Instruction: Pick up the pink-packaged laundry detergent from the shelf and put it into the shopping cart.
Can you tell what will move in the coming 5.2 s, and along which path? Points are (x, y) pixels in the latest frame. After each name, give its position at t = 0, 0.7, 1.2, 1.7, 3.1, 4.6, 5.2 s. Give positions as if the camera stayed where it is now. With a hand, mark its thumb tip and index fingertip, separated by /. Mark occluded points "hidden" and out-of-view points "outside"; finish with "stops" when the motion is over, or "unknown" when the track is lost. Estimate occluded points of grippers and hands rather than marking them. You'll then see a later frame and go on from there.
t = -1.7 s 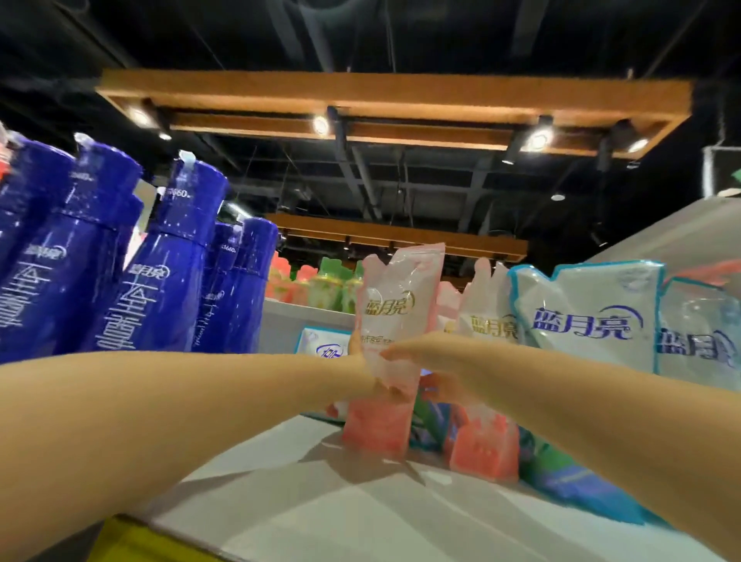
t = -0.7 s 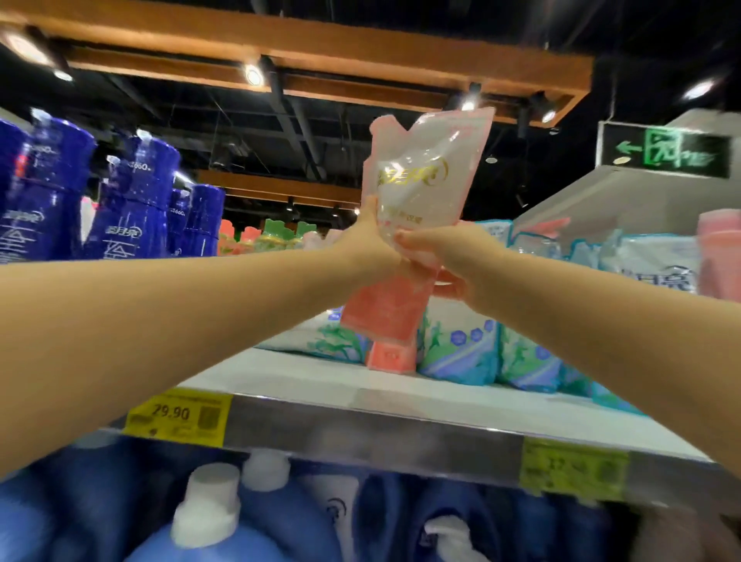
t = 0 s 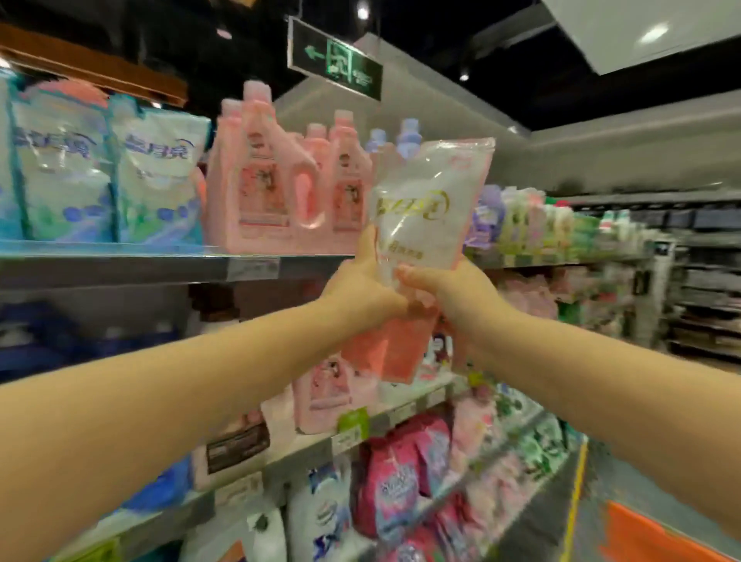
pink detergent pouch: (417, 257) outside outside outside hidden hidden hidden
left hand: (411, 302)/(375, 230) outside/(711, 469) outside outside (472, 405)/(485, 428) outside outside
right hand: (394, 275)/(398, 256) (734, 504)/(737, 494) outside outside (530, 433)/(526, 458) outside outside

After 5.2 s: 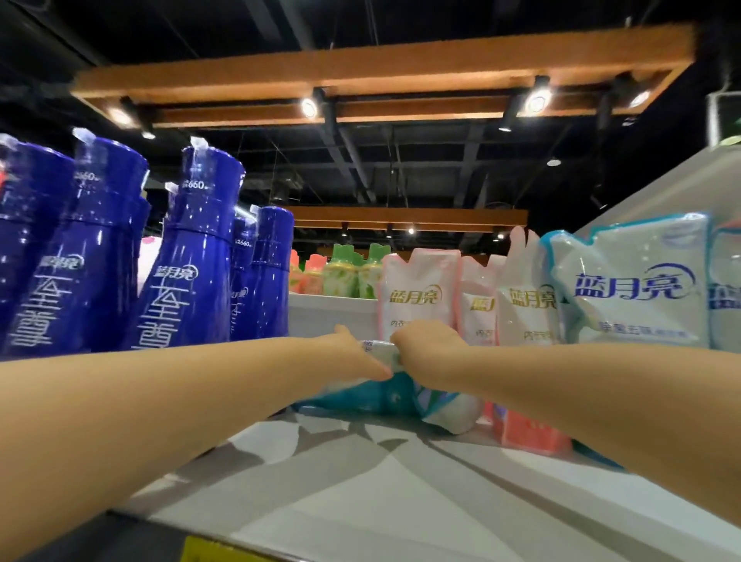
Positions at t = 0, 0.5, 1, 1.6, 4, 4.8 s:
blue and white detergent pouch: (388, 388) (417, 344) (507, 283) hidden hidden hidden
left hand: (387, 367)/(346, 330) (383, 304)/(300, 252) (513, 216)/(506, 218) unknown
right hand: (417, 354)/(407, 356) (435, 314)/(441, 312) (471, 292)/(499, 208) unknown

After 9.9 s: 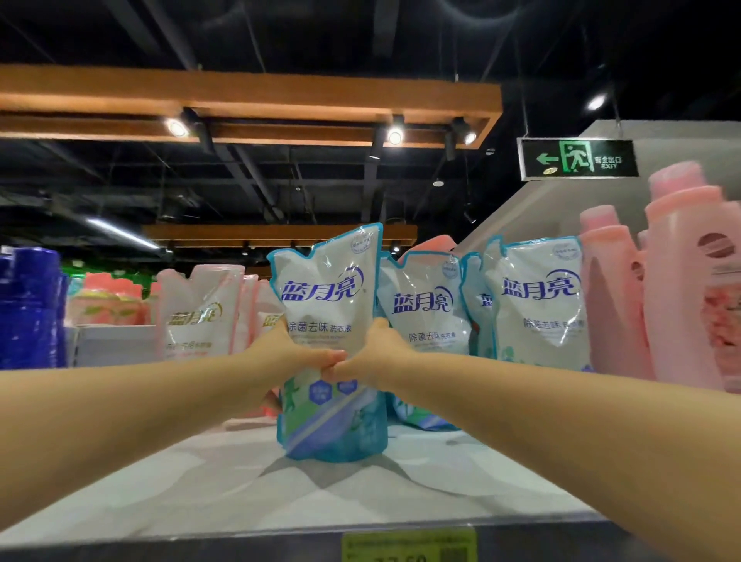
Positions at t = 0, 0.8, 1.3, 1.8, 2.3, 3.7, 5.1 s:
pink detergent pouch: (433, 246) (433, 246) hidden hidden hidden hidden (365, 371)

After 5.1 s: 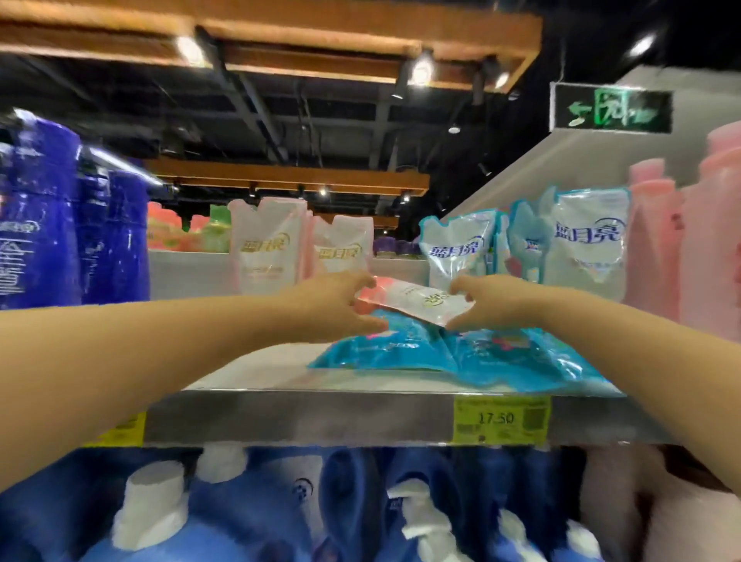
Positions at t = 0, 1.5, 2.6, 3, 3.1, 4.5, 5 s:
pink detergent pouch: (413, 301) (463, 239) hidden hidden hidden hidden hidden
left hand: (396, 320)/(387, 284) (483, 258)/(474, 214) unknown
right hand: (444, 327)/(446, 292) (507, 140)/(494, 150) unknown

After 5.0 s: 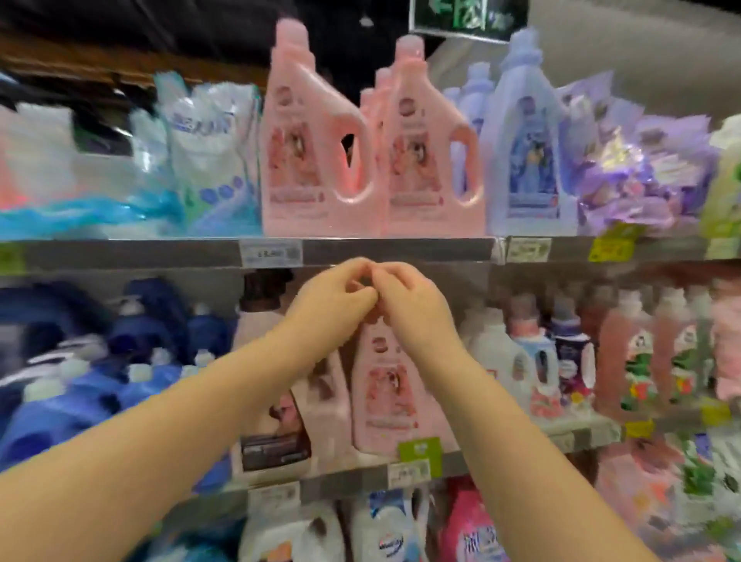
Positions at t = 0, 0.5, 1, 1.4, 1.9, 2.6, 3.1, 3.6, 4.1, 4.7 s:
blue and white detergent pouch: (214, 160) (214, 160) (214, 171) (197, 159) (176, 75) outside outside outside outside hidden
left hand: (371, 298)/(396, 286) (171, 172)/(146, 144) (217, 181)/(176, 161) (208, 162)/(188, 148) (195, 99)/(164, 60) outside outside outside outside outside
right hand: (370, 272)/(357, 274) (182, 143)/(206, 132) (208, 144)/(254, 152) (193, 131)/(229, 136) (177, 56)/(221, 52) outside unknown

